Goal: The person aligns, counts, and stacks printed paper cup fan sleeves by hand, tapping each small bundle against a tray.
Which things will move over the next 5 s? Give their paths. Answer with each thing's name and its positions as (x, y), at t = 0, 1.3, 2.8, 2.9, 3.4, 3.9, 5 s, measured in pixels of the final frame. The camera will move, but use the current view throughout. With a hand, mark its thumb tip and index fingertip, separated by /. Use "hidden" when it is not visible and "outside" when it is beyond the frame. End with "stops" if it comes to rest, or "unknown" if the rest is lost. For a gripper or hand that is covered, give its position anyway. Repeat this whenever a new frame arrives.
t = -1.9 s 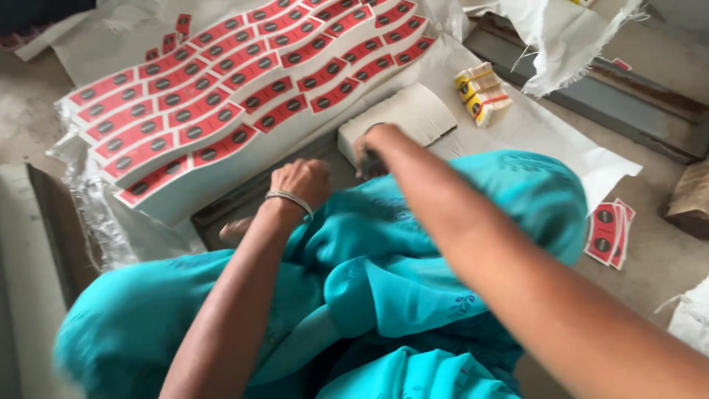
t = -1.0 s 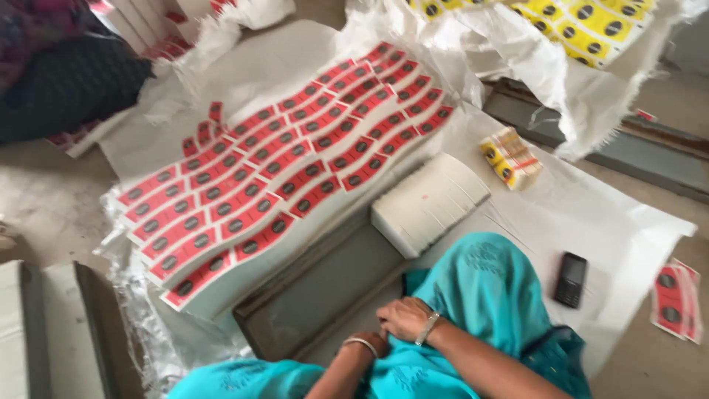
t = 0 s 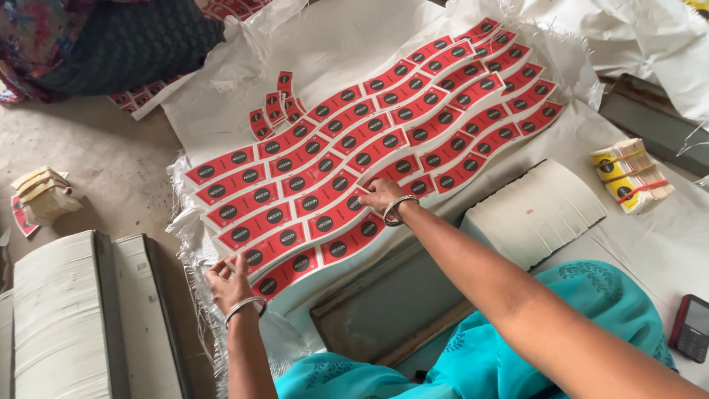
small bundle of red cup sleeves: (337, 215) (327, 218) (422, 297) stops
left hand: (244, 259)/(227, 263) (282, 223)/(282, 199) (235, 235)/(238, 224) (233, 234)/(231, 225) (258, 228)/(246, 204) (265, 223)/(249, 217) (279, 235)/(265, 190)
right hand: (360, 199)/(369, 196) (334, 201)/(340, 177) (288, 235)/(302, 221) (289, 232)/(298, 224) (284, 238)/(298, 233) (281, 246)/(304, 239) (291, 242)/(302, 242)

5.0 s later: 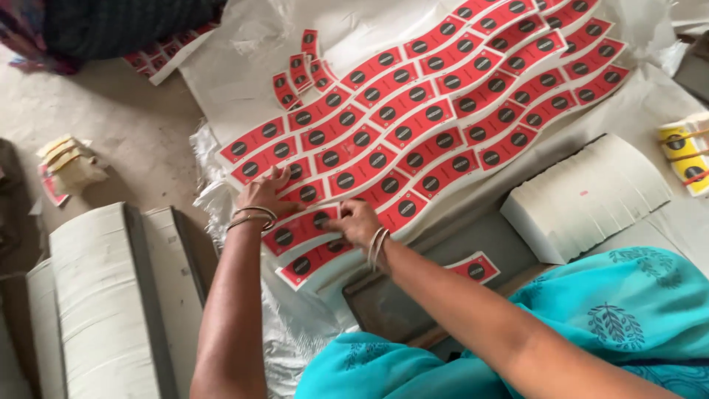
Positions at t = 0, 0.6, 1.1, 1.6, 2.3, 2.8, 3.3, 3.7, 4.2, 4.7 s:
small bundle of red cup sleeves: (465, 273) (465, 273) (465, 273) (465, 273) (440, 282) hidden hidden hidden hidden hidden
bundle of red cup sleeves: (301, 228) (310, 243) (304, 284) (464, 279) (444, 281) (447, 276) (471, 276) (462, 281) (476, 273) (462, 277)
left hand: (306, 213)/(288, 164) (302, 226)/(292, 174) (306, 234)/(294, 181) (442, 290)/(432, 261) (444, 289)/(442, 287) (462, 291)/(428, 279) (453, 282)/(459, 256) (450, 285)/(427, 245) (459, 290)/(431, 248) (454, 297)/(431, 254)
right hand: (322, 222)/(333, 221) (329, 231)/(335, 219) (309, 275)/(300, 251) (462, 280)/(466, 268) (459, 277)/(435, 257) (453, 285)/(448, 264) (490, 278)/(457, 251) (467, 279)/(449, 267) (490, 275)/(475, 257) (484, 270)/(469, 250)

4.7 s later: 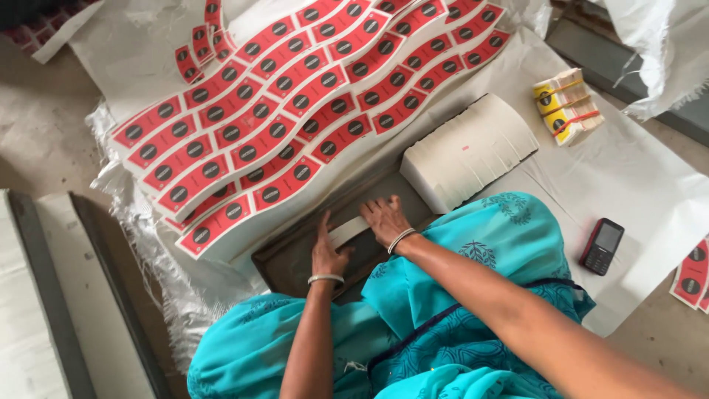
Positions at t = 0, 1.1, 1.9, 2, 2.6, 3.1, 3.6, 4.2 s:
bundle of red cup sleeves: (349, 231) (410, 189) hidden hidden hidden hidden hidden hidden
left hand: (350, 251)/(326, 213) (404, 204)/(401, 195) (422, 211)/(405, 198) (423, 219)/(412, 199) (398, 206)/(387, 201) (417, 199)/(403, 192) (376, 280)/(367, 256) (388, 296)/(385, 291)
right hand: (377, 224)/(361, 207) (417, 193)/(406, 192) (417, 158)/(413, 135) (405, 190)/(395, 163) (414, 159)/(403, 148) (409, 155)/(402, 135) (409, 219)/(401, 200) (419, 268)/(422, 267)

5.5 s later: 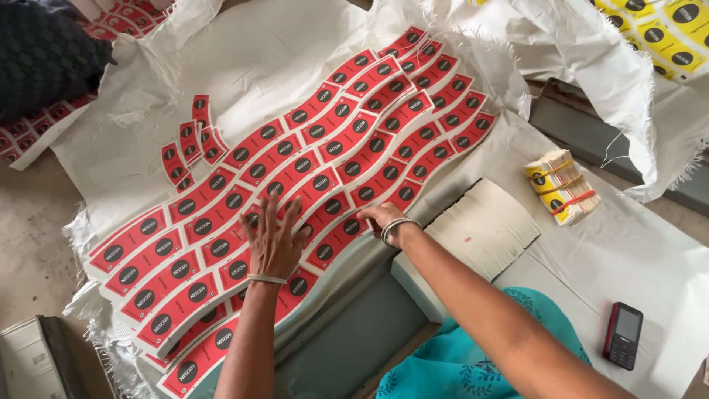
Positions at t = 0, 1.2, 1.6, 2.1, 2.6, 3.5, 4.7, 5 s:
bundle of red cup sleeves: (337, 239) (331, 246) (389, 331) (374, 343) (380, 341) (380, 341) (374, 346) (376, 367)
small bundle of red cup sleeves: (397, 197) (397, 197) (397, 197) (397, 197) (397, 212) (405, 224) (372, 346) hidden
left hand: (308, 229)/(298, 199) (334, 298)/(321, 237) (324, 294)/(317, 242) (335, 295)/(322, 247) (368, 221)/(374, 193) (351, 218)/(373, 198) (357, 351)/(338, 328) (371, 388)/(356, 354)
right hand: (359, 215)/(362, 220) (345, 251)/(353, 229) (394, 337)/(408, 339) (378, 328)/(388, 299) (407, 194)/(413, 187) (411, 228)/(427, 209) (390, 344)/(378, 320) (398, 363)/(379, 332)

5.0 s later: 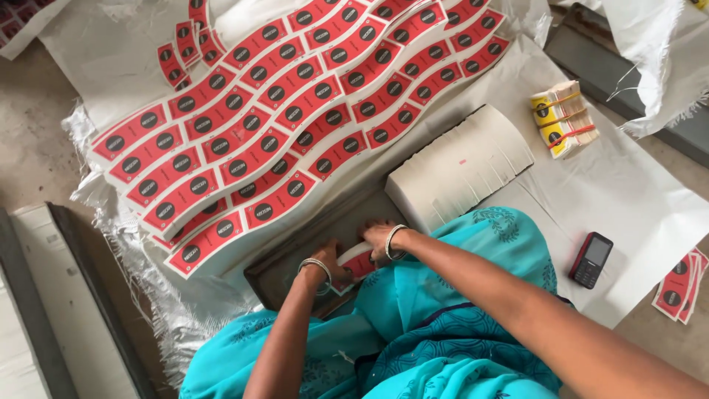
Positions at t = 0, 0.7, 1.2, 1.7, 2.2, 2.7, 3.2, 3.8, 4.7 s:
bundle of red cup sleeves: (357, 264) (346, 237) (353, 240) (349, 238) (350, 239) (388, 227) (393, 205) hidden hidden
left hand: (351, 278)/(339, 253) (351, 255)/(315, 217) (337, 258)/(325, 217) (353, 265)/(324, 214) (330, 251)/(334, 228) (410, 245)/(370, 228) (427, 231)/(383, 218) (409, 229)/(381, 215) (381, 218)/(373, 212)
right hand: (377, 261)/(363, 236) (369, 241)/(346, 217) (384, 241)/(365, 213) (378, 238)/(359, 213) (380, 245)/(364, 222) (380, 216)/(370, 218) (392, 183)/(383, 159) (377, 201)/(379, 173) (413, 161)/(405, 150)

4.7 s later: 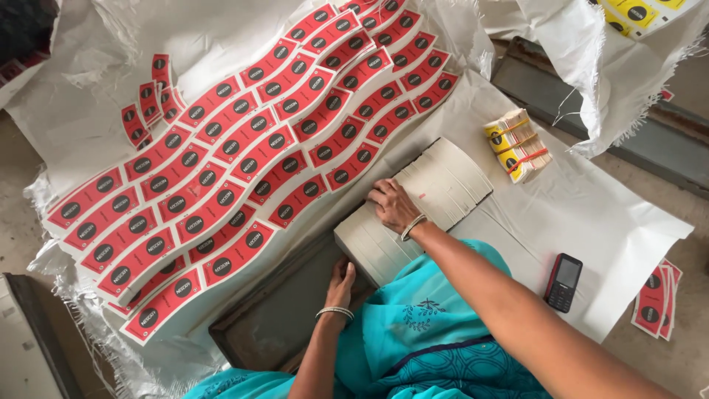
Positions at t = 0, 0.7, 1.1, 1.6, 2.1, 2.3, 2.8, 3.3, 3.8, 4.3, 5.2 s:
left hand: (351, 264)/(344, 257) (352, 267)/(343, 260) (357, 266)/(344, 256) (356, 269)/(343, 258) (358, 272)/(340, 256) (358, 271)/(340, 256) (358, 270)/(342, 256) (356, 269)/(341, 256) (368, 267)/(348, 255) (298, 153)/(287, 126) (292, 165)/(288, 131)
right hand: (376, 205)/(367, 195) (368, 243)/(365, 208) (388, 195)/(376, 189) (376, 223)/(369, 193) (398, 188)/(393, 174) (398, 188)/(389, 181) (402, 189)/(397, 175) (407, 179)/(407, 155) (413, 191)/(414, 164) (355, 136)/(370, 131) (354, 142)/(358, 136)

